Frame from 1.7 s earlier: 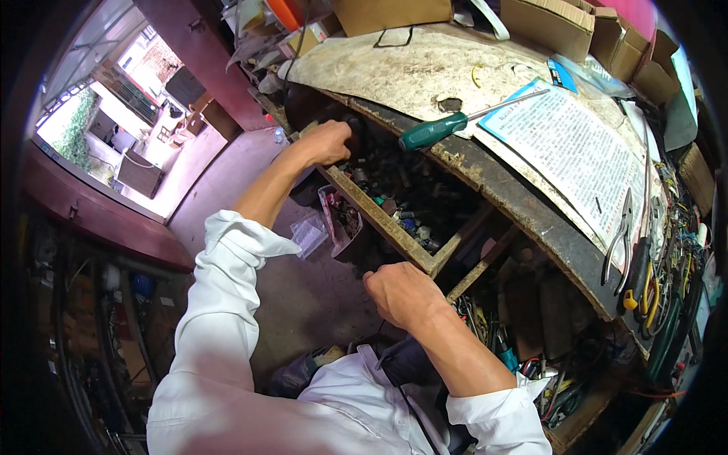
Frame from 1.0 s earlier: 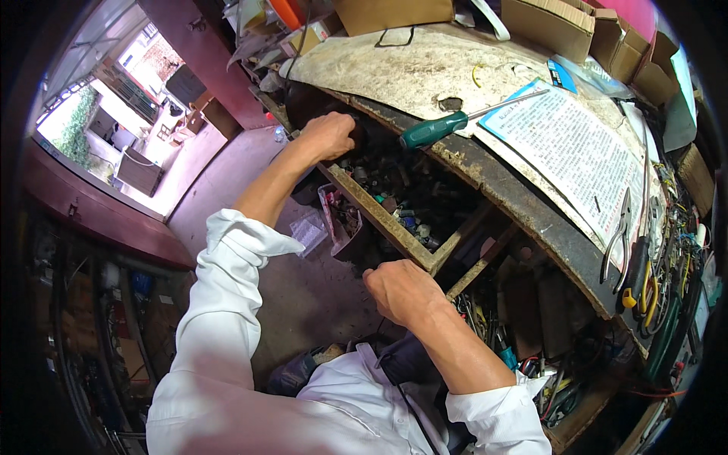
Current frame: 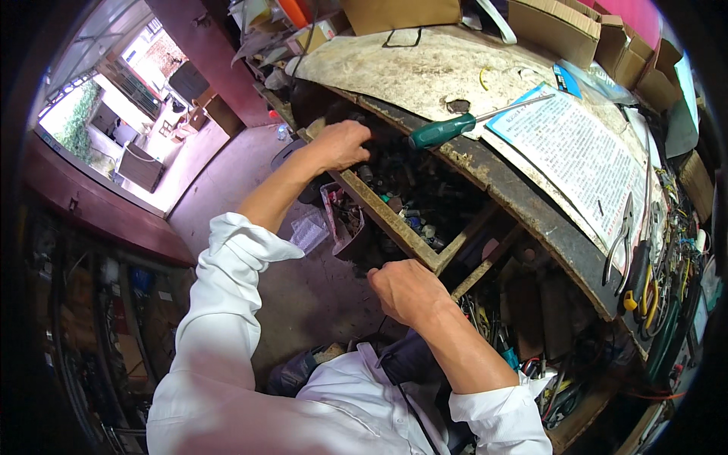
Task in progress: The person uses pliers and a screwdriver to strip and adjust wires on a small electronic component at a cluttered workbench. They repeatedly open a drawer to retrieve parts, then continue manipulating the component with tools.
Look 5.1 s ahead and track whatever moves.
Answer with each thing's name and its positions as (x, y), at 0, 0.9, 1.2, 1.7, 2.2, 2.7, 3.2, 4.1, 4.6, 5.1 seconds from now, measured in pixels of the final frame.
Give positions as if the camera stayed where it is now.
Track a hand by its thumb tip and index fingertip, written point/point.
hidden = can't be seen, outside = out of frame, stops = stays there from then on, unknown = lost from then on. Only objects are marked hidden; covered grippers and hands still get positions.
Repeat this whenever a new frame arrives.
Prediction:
left hand: (363, 151)/(356, 141) (364, 166)/(351, 153) (345, 149)/(337, 139) (342, 142)/(342, 133) (351, 151)/(348, 152) (352, 149)/(342, 141) (350, 147)/(345, 137) (365, 155)/(354, 145) (368, 164)/(357, 152) (383, 154)/(377, 139)

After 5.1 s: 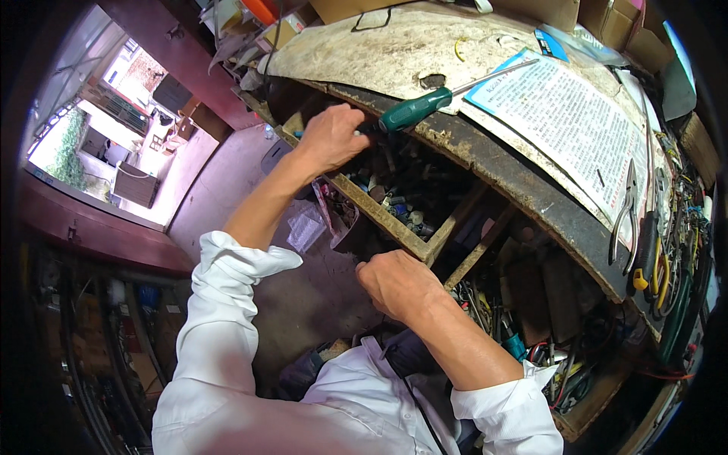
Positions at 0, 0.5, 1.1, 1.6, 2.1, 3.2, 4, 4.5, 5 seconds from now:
left hand: (364, 142)/(356, 127) (366, 159)/(360, 140) (340, 141)/(334, 126) (350, 151)/(343, 142) (339, 139)/(330, 130) (342, 141)/(336, 123) (350, 144)/(341, 133) (343, 130)/(339, 127) (377, 144)/(380, 135)

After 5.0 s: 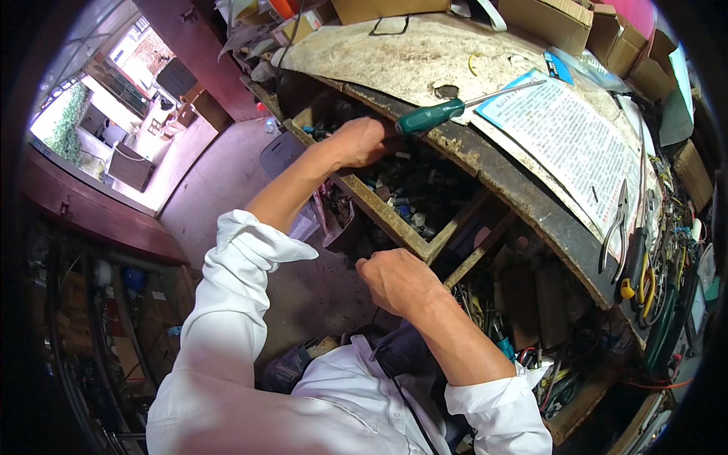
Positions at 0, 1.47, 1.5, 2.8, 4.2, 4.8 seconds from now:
left hand: (384, 146)/(387, 137) (388, 169)/(392, 154) (384, 168)/(389, 153) (389, 153)/(375, 148) (403, 158)/(423, 145) (407, 154)/(410, 140)
right hand: (372, 274)/(376, 274) (375, 274)/(376, 272) (376, 274)/(376, 272) (380, 277)/(379, 272) (394, 280)/(392, 272) (513, 344)/(519, 343)

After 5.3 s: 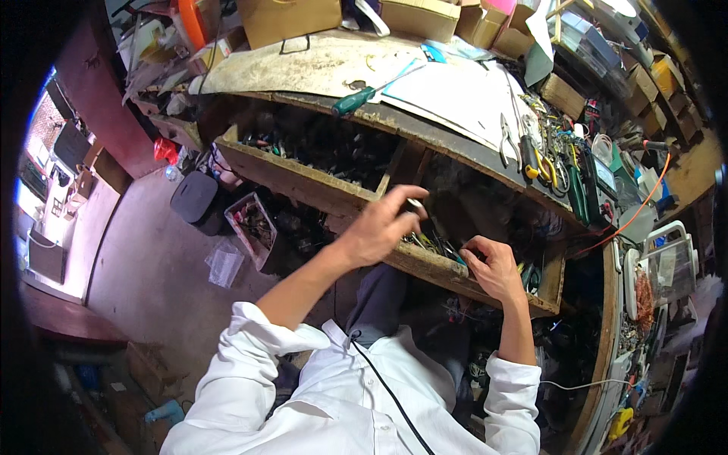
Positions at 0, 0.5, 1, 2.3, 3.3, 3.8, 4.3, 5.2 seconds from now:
yellow-handled cutting pliers: (546, 166) (546, 166) (546, 166) (546, 166) (546, 166) (546, 166) (536, 155) (475, 228)
small black electronic component: (416, 207) (458, 231) (457, 229) (456, 234) (448, 218) (447, 208) (448, 201) (445, 196)
left hand: (409, 214)/(419, 189) (457, 239)/(461, 217) (457, 241)/(461, 217) (455, 243)/(456, 227) (445, 223)/(448, 223) (447, 214)/(445, 217) (448, 207)/(444, 201) (443, 200)/(448, 195)
right hand: (462, 251)/(466, 250) (469, 244)/(466, 238) (466, 236)/(465, 226) (464, 244)/(468, 228) (461, 241)/(462, 235) (497, 216)/(497, 211) (542, 153)/(547, 153) (466, 234)/(467, 224)

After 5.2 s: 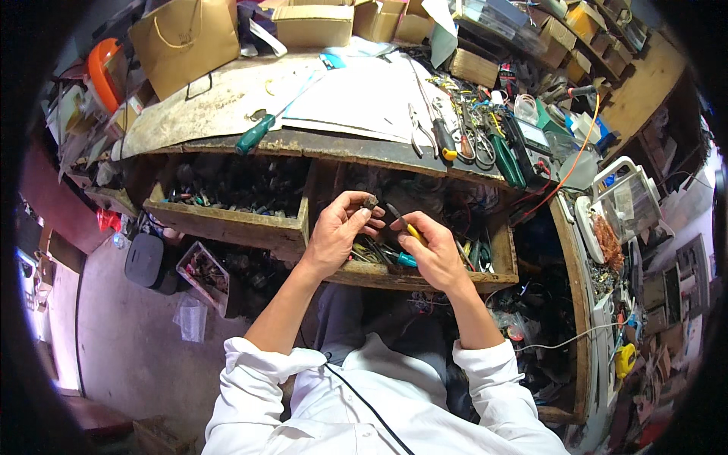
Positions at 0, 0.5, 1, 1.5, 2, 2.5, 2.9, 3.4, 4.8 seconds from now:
small black electronic component: (370, 202) (371, 203) (373, 208) (376, 210) (379, 211) (376, 208) (377, 210) (378, 218) (379, 223)
left hand: (368, 208)/(373, 200) (371, 211)/(374, 202) (372, 216)/(376, 203) (375, 220)/(379, 206) (376, 221)/(382, 209) (374, 218)/(379, 207) (377, 221)/(379, 210) (379, 230)/(380, 209) (380, 231)/(381, 215)
right hand: (400, 235)/(399, 225) (400, 231)/(414, 235) (401, 234)/(413, 233) (408, 234)/(416, 234) (407, 238)/(417, 239) (404, 235)/(417, 237) (398, 242)/(412, 243) (409, 242)/(424, 246) (412, 250)/(424, 249)

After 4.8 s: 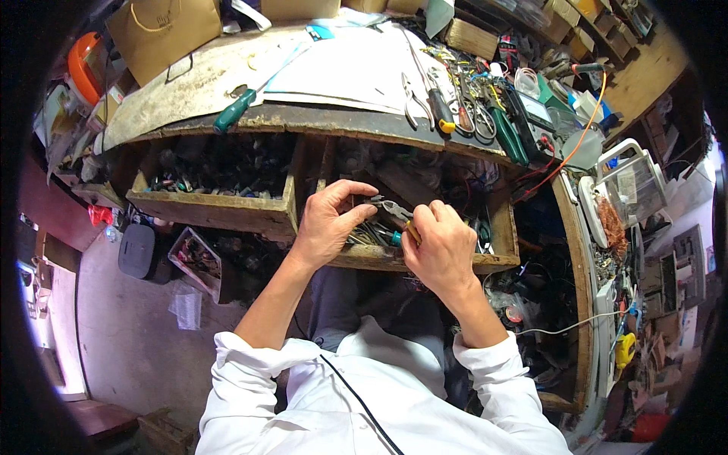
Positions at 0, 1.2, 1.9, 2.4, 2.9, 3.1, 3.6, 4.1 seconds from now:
small black electronic component: (372, 201) (375, 210) (377, 210) (379, 214) stops
left hand: (373, 210)/(374, 193) (377, 217)/(383, 204) (376, 219)/(385, 206) (379, 222)/(389, 208) stops
right hand: (409, 231)/(421, 229) (422, 229)/(428, 223) (425, 230)/(429, 225) (428, 233)/(431, 228) (425, 235)/(428, 231) (426, 235)/(429, 230) (424, 232)/(428, 230) (427, 238)/(430, 233)

